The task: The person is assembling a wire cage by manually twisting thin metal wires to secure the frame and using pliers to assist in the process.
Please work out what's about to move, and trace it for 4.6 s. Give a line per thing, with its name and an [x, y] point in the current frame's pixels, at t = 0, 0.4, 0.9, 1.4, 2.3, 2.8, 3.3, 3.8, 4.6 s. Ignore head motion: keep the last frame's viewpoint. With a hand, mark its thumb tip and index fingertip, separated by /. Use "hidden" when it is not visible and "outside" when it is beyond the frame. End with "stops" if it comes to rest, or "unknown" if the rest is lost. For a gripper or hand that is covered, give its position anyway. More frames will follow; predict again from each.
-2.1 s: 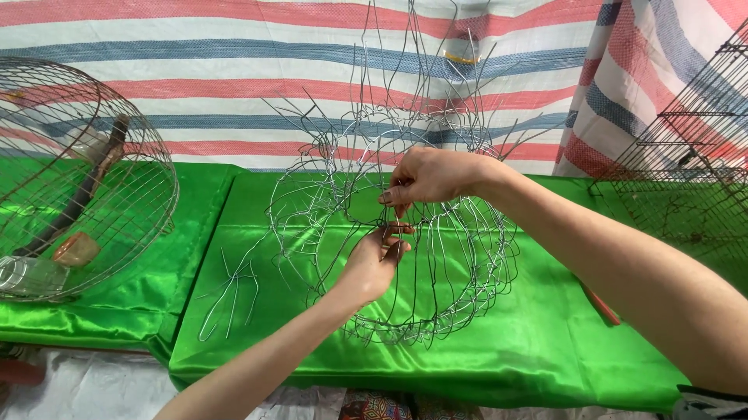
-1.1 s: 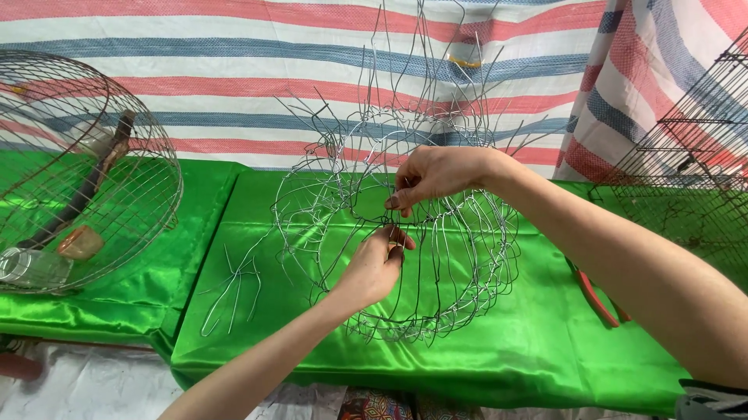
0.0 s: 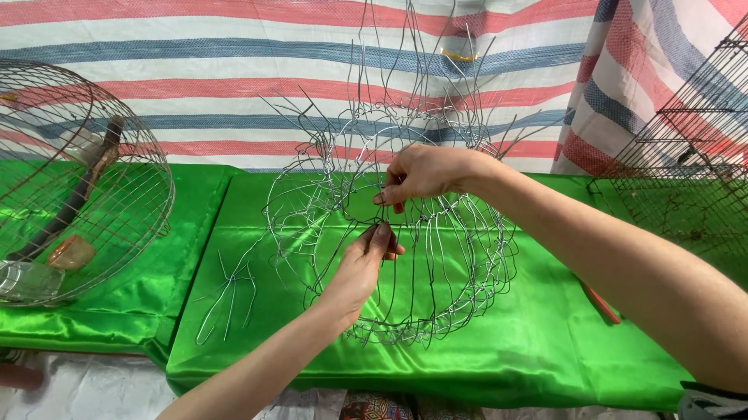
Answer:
left hand: [385, 225]/[399, 251] [385, 225]/[399, 250] [384, 222]/[396, 250] [377, 250]/[386, 233] [387, 218]/[414, 175] [398, 193]/[423, 158] [414, 183]/[417, 185] [414, 175]/[424, 162] [442, 187]/[451, 163]
right hand: [381, 200]/[390, 208] [383, 201]/[390, 206] [380, 196]/[389, 205] [406, 171]/[398, 173] [409, 176]/[402, 178] [438, 208]/[444, 203] [450, 240]/[454, 228] [434, 209]/[437, 176] [438, 195]/[439, 183]

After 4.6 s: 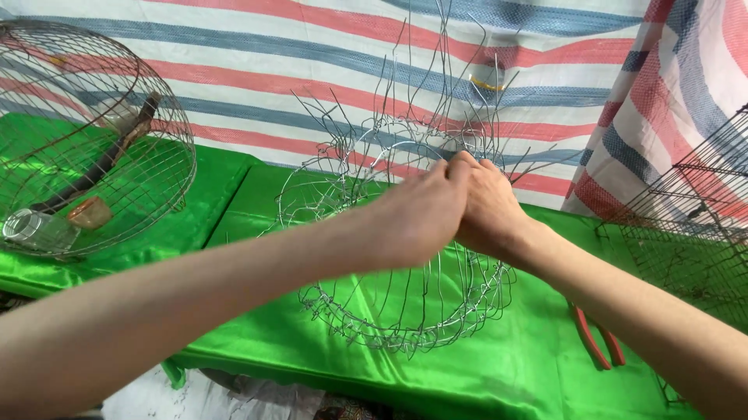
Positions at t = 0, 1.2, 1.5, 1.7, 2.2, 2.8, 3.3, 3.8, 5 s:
left hand: [448, 201]/[461, 180] [350, 227]/[368, 221] [358, 214]/[367, 213] [355, 205]/[360, 210] [355, 207]/[358, 204] [357, 192]/[361, 187] [371, 182]/[369, 187] [375, 189]/[384, 185] [394, 199]/[386, 199]
right hand: [444, 210]/[447, 199] [408, 194]/[396, 200] [407, 190]/[404, 189] [409, 193]/[405, 196] [415, 173]/[407, 178] [381, 206]/[382, 189] [387, 227]/[405, 194] [393, 200]/[396, 198] [370, 206]/[388, 196]

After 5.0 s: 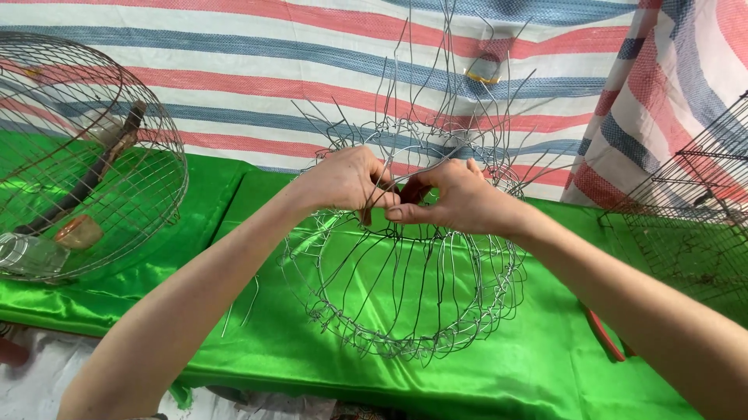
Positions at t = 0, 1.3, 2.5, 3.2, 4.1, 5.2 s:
left hand: [402, 205]/[394, 205] [405, 198]/[390, 202] [381, 157]/[383, 174] [371, 232]/[399, 205] [403, 212]/[391, 198] [394, 210]/[391, 183]
right hand: [381, 215]/[397, 202] [410, 178]/[405, 188] [408, 178]/[401, 187] [412, 178]/[406, 190] [407, 171]/[409, 183] [410, 179]/[412, 173]

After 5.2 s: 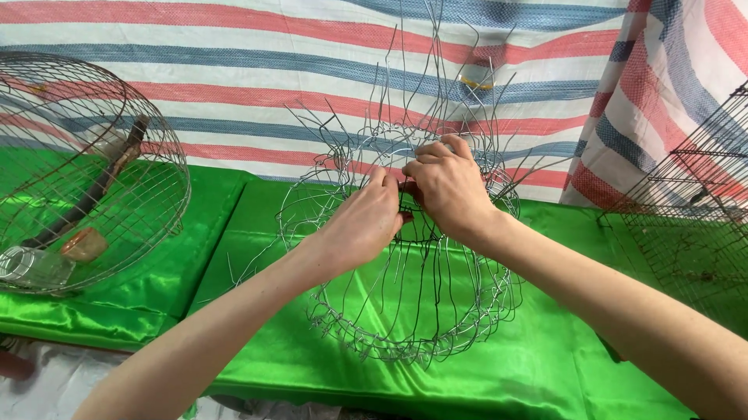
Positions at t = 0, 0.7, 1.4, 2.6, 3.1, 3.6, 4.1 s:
left hand: [391, 214]/[388, 187] [395, 216]/[392, 198] [399, 245]/[391, 233] [381, 242]/[392, 235] [385, 241]/[394, 228] [415, 233]/[430, 195] [405, 229]/[416, 178]
right hand: [407, 183]/[409, 178] [427, 199]/[415, 210] [384, 213]/[392, 208] [389, 211]/[397, 220] [391, 187]/[394, 189] [473, 171]/[447, 177] [436, 200]/[430, 195]

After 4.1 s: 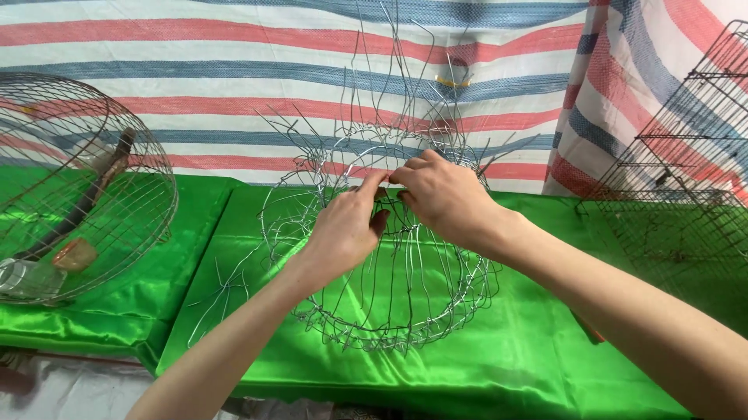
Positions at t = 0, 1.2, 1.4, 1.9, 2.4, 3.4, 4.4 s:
left hand: [374, 220]/[383, 171] [305, 185]/[302, 168] [308, 189]/[303, 169] [276, 158]/[274, 158] [272, 186]/[278, 175] [289, 190]/[284, 173] [288, 187]/[283, 175]
right hand: [404, 192]/[399, 188] [464, 189]/[461, 193] [465, 169]/[450, 177] [497, 178]/[497, 161] [478, 227]/[488, 166] [486, 212]/[485, 214] [467, 221]/[482, 227]

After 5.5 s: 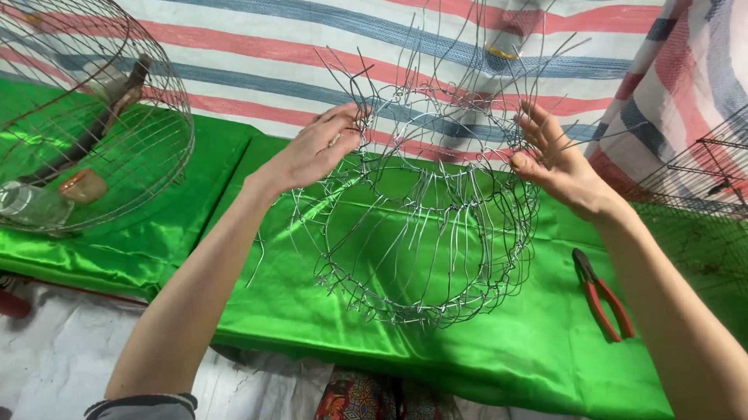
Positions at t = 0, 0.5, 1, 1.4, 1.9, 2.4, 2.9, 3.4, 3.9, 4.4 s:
unfinished silver wire cage frame: [421, 201] [419, 202] [414, 191] [419, 193] [431, 179] [428, 190] [423, 187] [423, 194] [434, 195] [431, 196]
left hand: [360, 134]/[359, 115] [296, 120]/[299, 103] [278, 178]/[289, 171] [282, 182]/[288, 175] [287, 181]/[294, 177] [281, 173]/[288, 166] [292, 177]/[315, 172] [295, 183]/[316, 177] [292, 183]/[315, 178] [298, 182]/[318, 174]
right hand: [515, 161]/[524, 99] [523, 185]/[550, 109] [556, 198]/[532, 197] [543, 204]/[528, 205] [575, 176]/[552, 180] [560, 204]/[556, 196] [523, 208]/[542, 200] [527, 209]/[533, 209] [527, 225]/[537, 233] [523, 218]/[532, 228]

